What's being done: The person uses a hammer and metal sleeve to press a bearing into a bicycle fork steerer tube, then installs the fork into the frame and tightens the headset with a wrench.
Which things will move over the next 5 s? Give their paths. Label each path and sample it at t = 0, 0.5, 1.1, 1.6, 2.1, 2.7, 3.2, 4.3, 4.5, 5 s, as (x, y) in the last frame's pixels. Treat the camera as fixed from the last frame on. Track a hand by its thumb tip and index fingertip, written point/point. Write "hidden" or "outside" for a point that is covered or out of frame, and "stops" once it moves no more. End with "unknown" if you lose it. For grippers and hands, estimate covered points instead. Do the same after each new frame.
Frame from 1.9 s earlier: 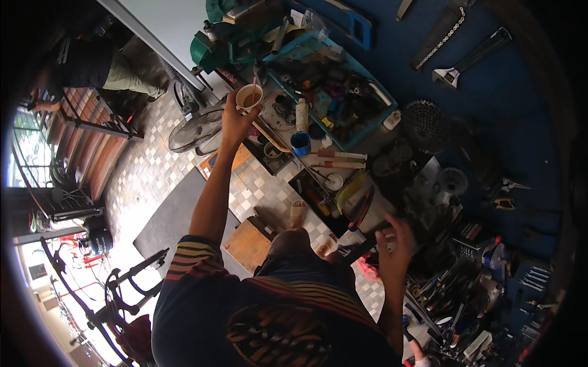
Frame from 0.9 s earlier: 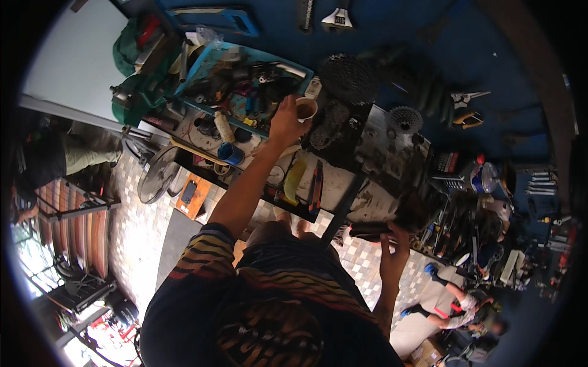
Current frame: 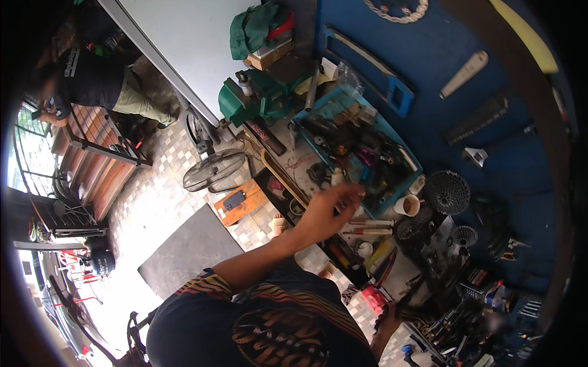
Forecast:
black-handled hammer: (406, 297) (264, 133) (205, 99) (212, 83) (215, 82) (209, 74) (213, 78) (196, 112) (258, 162) (399, 295)
dark steel axle: (242, 77) (242, 77) (246, 81) (246, 81) (247, 81) (246, 80) (246, 81) (278, 136) (326, 239) (376, 356)
silver metal sleeve: (246, 87) (246, 87) (251, 86) (250, 87) (251, 87) (250, 86) (250, 87) (276, 142) (324, 244) (371, 356)
left hand: (353, 206)/(360, 190) (261, 129)/(274, 130) (206, 110)/(201, 104) (208, 92)/(209, 77) (208, 92)/(211, 77) (203, 82)/(205, 68) (211, 86)/(213, 71) (199, 117)/(204, 107) (253, 167)/(260, 155) (415, 292)/(412, 292)
right hand: (392, 302)/(388, 309) (264, 224)/(277, 201) (243, 93)/(249, 75) (242, 93)/(249, 77) (242, 94)/(249, 77) (242, 92)/(249, 77) (243, 94)/(250, 79) (264, 146)/(285, 134) (308, 239)/(330, 231) (363, 352)/(376, 354)

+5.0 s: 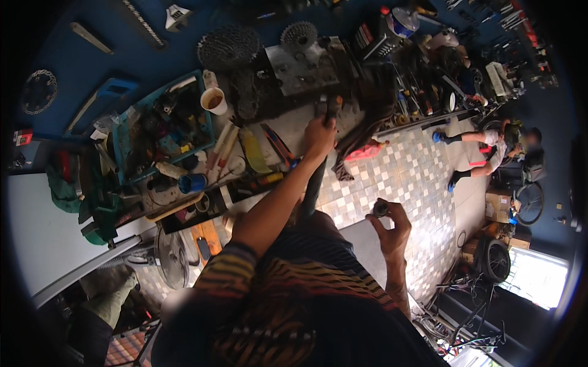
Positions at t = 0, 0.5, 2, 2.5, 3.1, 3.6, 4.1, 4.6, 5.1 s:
black-handled hammer: (323, 142) (342, 134) (364, 159) stops
dark steel axle: (379, 207) (403, 193) (356, 125) (363, 129) (362, 135) (355, 140) (370, 144) stops
silver metal sleeve: (381, 210) (406, 196) (348, 130) (365, 129) (375, 131) (387, 132) (374, 143) stops
left hand: (333, 120)/(333, 124) (342, 119)/(336, 111) (327, 133)/(338, 124) (349, 141)/(348, 117) (344, 145)/(344, 126) (333, 147)/(341, 131) (345, 154)/(347, 134) (346, 152)/(348, 132) (341, 150)/(346, 131)
right hand: (368, 217)/(380, 204) (392, 204)/(408, 188) (359, 143)/(352, 108) (371, 145)/(371, 114) (381, 149)/(385, 117) (391, 150)/(397, 115) (381, 160)/(384, 130) stops

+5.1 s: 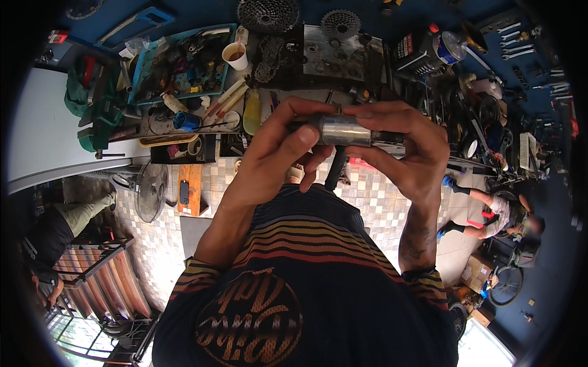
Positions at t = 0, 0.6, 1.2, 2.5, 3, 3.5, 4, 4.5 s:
dark steel axle: (349, 132) (309, 136) (322, 123) (327, 133) (328, 135) (327, 137) stops
silver metal sleeve: (346, 131) (375, 131) (381, 137) (385, 146) (383, 148) (382, 150) stops
left hand: (309, 124)/(328, 111) (290, 135)/(298, 127) (302, 127)/(305, 116) (309, 134)/(309, 116) (307, 135)/(310, 120) (304, 135)/(309, 122) stops
right hand: (349, 154)/(361, 120) (369, 148)/(383, 117) (370, 148)/(389, 130) (369, 153)/(390, 138) (368, 155)/(388, 140) (365, 157)/(386, 141) (364, 159)/(384, 142) (362, 159)/(381, 139)

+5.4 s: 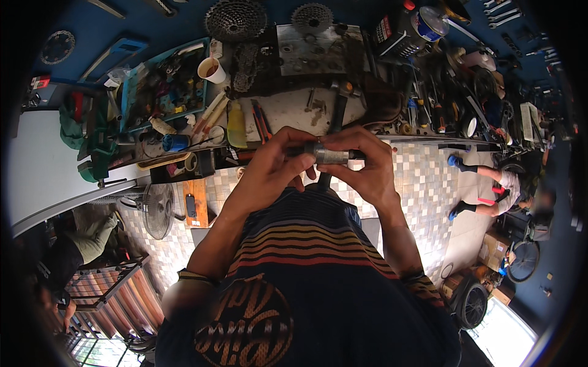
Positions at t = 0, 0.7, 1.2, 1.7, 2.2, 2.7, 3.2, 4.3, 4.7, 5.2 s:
black-handled hammer: (336, 122) (336, 122) (336, 122) (336, 122) (336, 122) (336, 122) (336, 122) (363, 139) (366, 140) (136, 154)
dark steel axle: (322, 154) (289, 155) (214, 156) (204, 142) (228, 135) (228, 139) (224, 145) (79, 163) (74, 163) (58, 173)
silver metal sleeve: (333, 156) (290, 154) (215, 158) (207, 142) (233, 133) (233, 137) (228, 144) (84, 162) (78, 162) (63, 173)
small dark bearing ring: hidden hidden hidden (259, 102) (260, 122) (260, 128) (251, 135) (77, 163) (72, 163) (59, 172)
left hand: (310, 156)/(313, 142) (275, 148)/(295, 148) (203, 164)/(231, 150) (206, 151)/(208, 139) (228, 141)/(227, 127) (232, 144)/(229, 127) (224, 151)/(224, 136) (80, 158)/(77, 159) (77, 157)/(69, 149) (116, 182)/(119, 168)
right hand: (323, 168)/(330, 146) (298, 166)/(286, 125) (323, 55)/(321, 42) (276, 107)/(265, 86) (278, 135)/(266, 109) (280, 143)/(266, 114) (268, 152)/(256, 114) (347, 136)/(366, 137) (349, 132)/(364, 133) (163, 190)/(164, 163)

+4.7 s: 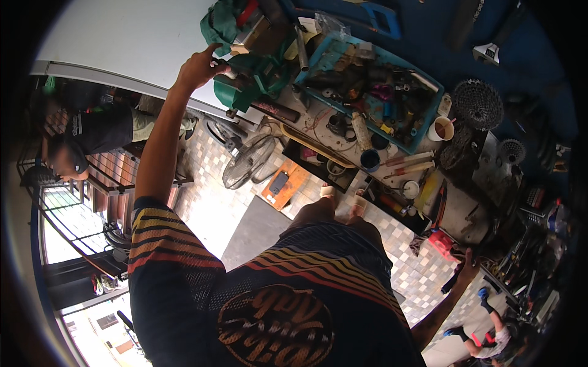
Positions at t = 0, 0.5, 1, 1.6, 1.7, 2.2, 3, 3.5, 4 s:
black-handled hammer: (470, 259) (356, 156) (188, 183) (196, 168) (191, 155) (183, 73) (182, 62) stops
dark steel axle: (223, 68) (207, 66) (206, 69) (205, 70) (205, 68) (214, 62) (221, 59) stops
silver metal sleeve: (231, 72) (215, 73) (216, 74) (213, 73) (213, 72) (220, 66) (225, 63) stops
small dark bearing ring: (221, 66) (209, 67) (205, 68) (204, 68) (205, 67) (210, 61) (215, 57) stops
left hand: (228, 65)/(221, 46) (328, 176)/(331, 155) (179, 174)/(189, 171) (191, 158)/(200, 157) (189, 148)/(197, 148) (184, 86)/(183, 83) (178, 77)/(177, 72) (181, 76)/(184, 82) (183, 74)/(183, 82)
right hand: (470, 249)/(473, 252) (349, 209)/(367, 184) (242, 82)/(242, 60) (245, 80)/(243, 66) (245, 80)/(242, 66) (240, 82)/(242, 67) (237, 83)/(238, 72) stops

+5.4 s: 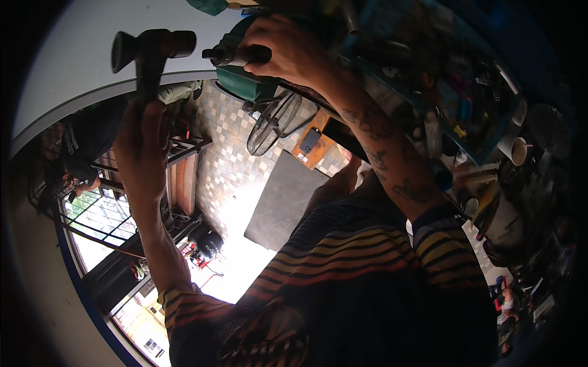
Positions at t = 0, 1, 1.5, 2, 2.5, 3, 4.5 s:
black-handled hammer: (149, 84) (162, 89) (164, 86) (160, 88) (160, 86) (164, 85) (161, 89)
left hand: (154, 100)/(165, 104) (170, 103)/(175, 112) (167, 103)/(173, 111) (167, 106)/(172, 116) (167, 104)/(171, 105) (157, 96)/(159, 102) (168, 100)/(172, 115)
right hand: (249, 66)/(247, 49) (246, 69)/(245, 51) (245, 70)/(245, 52) (245, 68)/(245, 50) (245, 70)/(245, 51) (246, 68)/(246, 50) (225, 74)/(228, 47)

